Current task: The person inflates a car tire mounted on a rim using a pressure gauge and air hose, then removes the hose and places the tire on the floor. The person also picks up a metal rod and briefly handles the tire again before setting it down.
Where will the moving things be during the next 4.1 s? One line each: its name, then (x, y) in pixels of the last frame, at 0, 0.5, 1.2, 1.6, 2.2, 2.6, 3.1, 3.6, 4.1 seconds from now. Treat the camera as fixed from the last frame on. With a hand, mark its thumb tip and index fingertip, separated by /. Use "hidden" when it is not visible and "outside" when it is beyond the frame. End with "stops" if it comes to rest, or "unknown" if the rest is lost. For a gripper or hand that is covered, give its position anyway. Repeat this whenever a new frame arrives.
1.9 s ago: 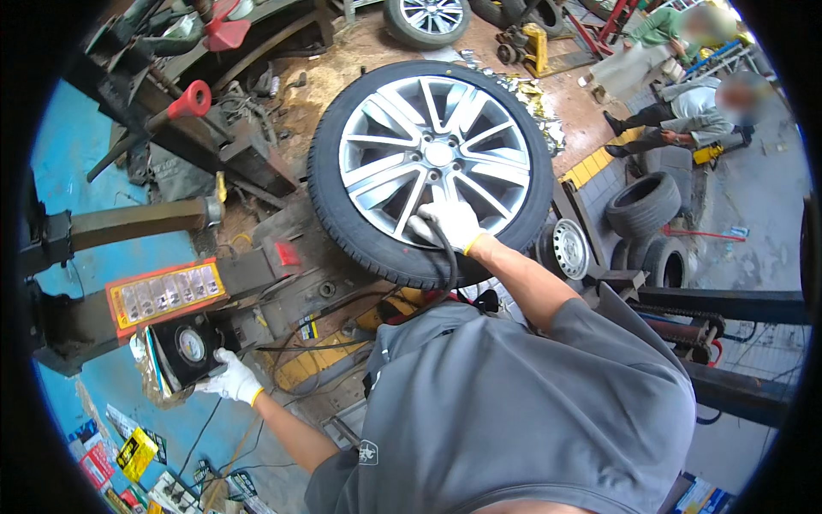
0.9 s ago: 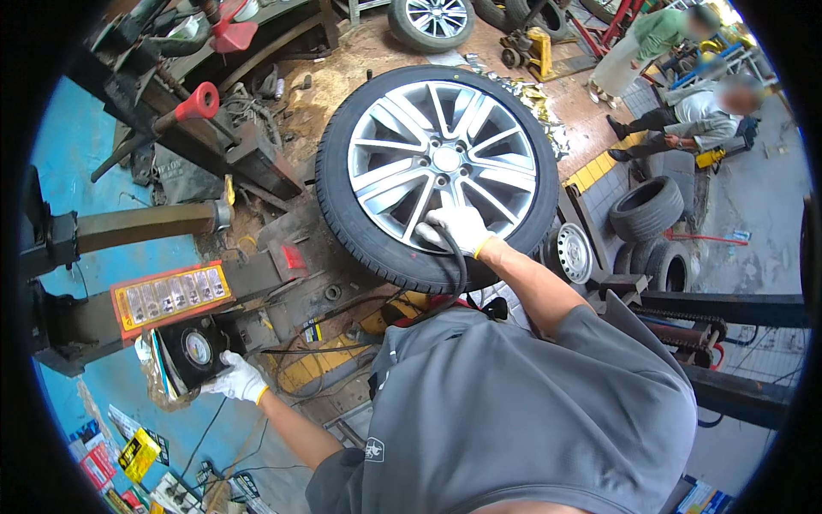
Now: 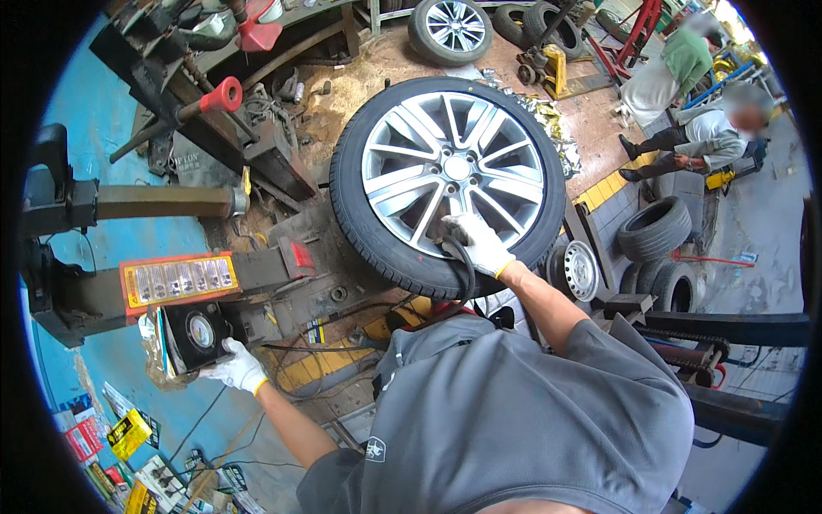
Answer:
black rubber air hose: (471, 279) (463, 287) (457, 285) (457, 284) (456, 287) (456, 285) (467, 260) (465, 265) (465, 268)
right hand: (447, 245)/(446, 219) (439, 258)/(438, 237) (417, 217)/(414, 217) (416, 217)/(414, 215) (416, 218)/(414, 216) (416, 218)/(415, 215) (424, 220)/(420, 220) stops

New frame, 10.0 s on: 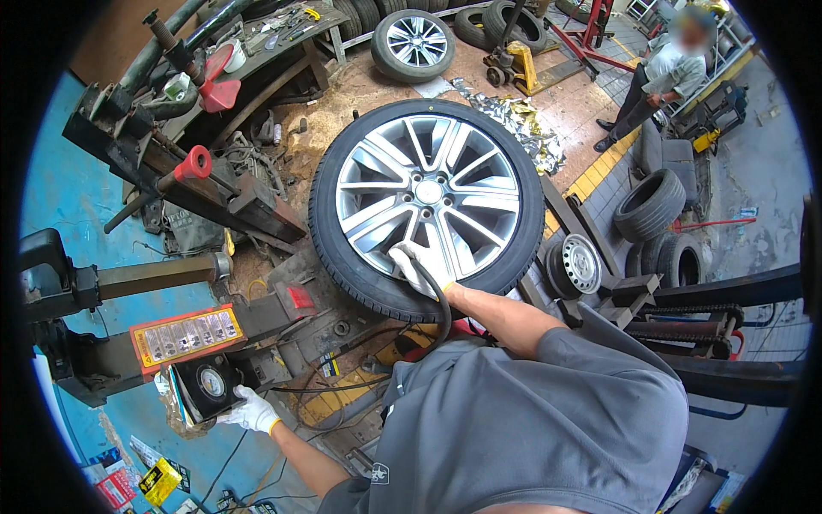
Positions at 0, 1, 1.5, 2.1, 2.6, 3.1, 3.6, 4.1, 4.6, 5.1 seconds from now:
black rubber air hose: (447, 312) (446, 312) (447, 312) (443, 320) (444, 324) (438, 316) (440, 316) (436, 320) (436, 310) (442, 295)
left hand: (233, 383)/(215, 420) (232, 384)/(213, 420) (233, 383)/(213, 419) (231, 384)/(208, 410) (241, 386)/(220, 422) (239, 373)/(215, 399) (224, 377)/(205, 411) (225, 368)/(206, 401) (233, 385)/(214, 412) (228, 374)/(209, 408)

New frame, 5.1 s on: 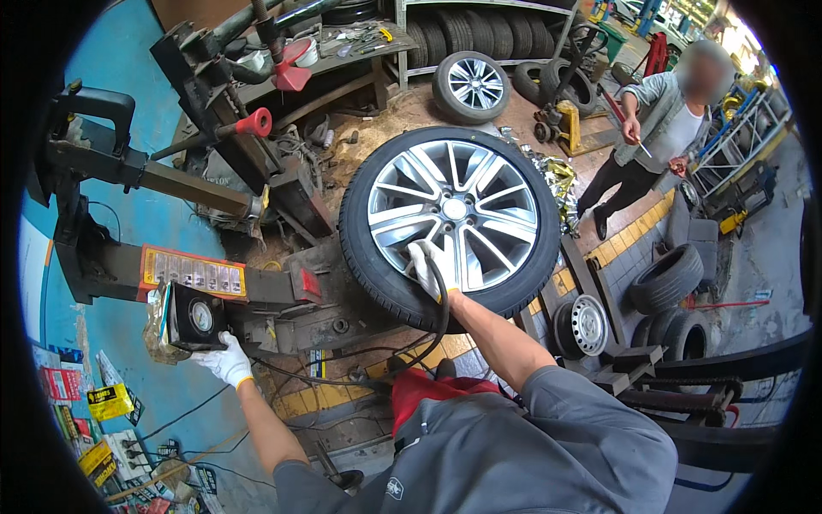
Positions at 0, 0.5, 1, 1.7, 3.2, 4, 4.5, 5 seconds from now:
black rubber air hose: (446, 308) (443, 313) (443, 316) (437, 327) (441, 321) stops

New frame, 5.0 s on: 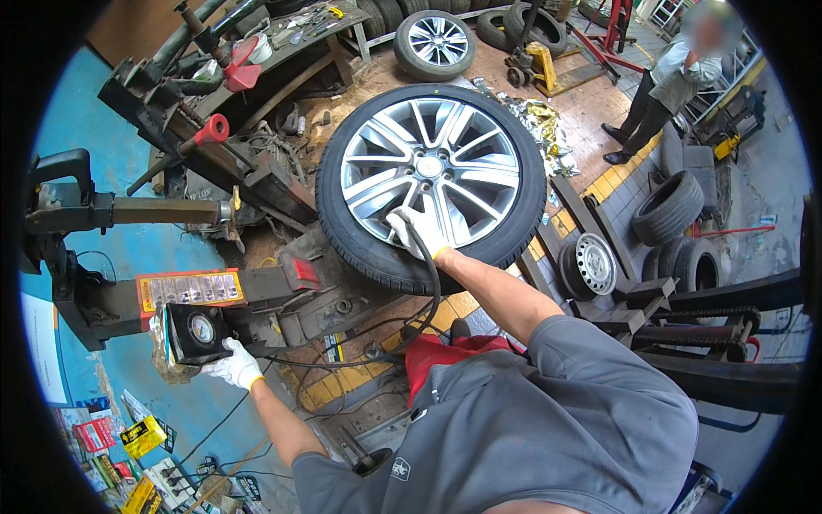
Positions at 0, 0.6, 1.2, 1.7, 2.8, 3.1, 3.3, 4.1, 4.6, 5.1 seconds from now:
black rubber air hose: (435, 281) (438, 281) (439, 282) (436, 279) (435, 279) (433, 284) (434, 286) (431, 302) stops

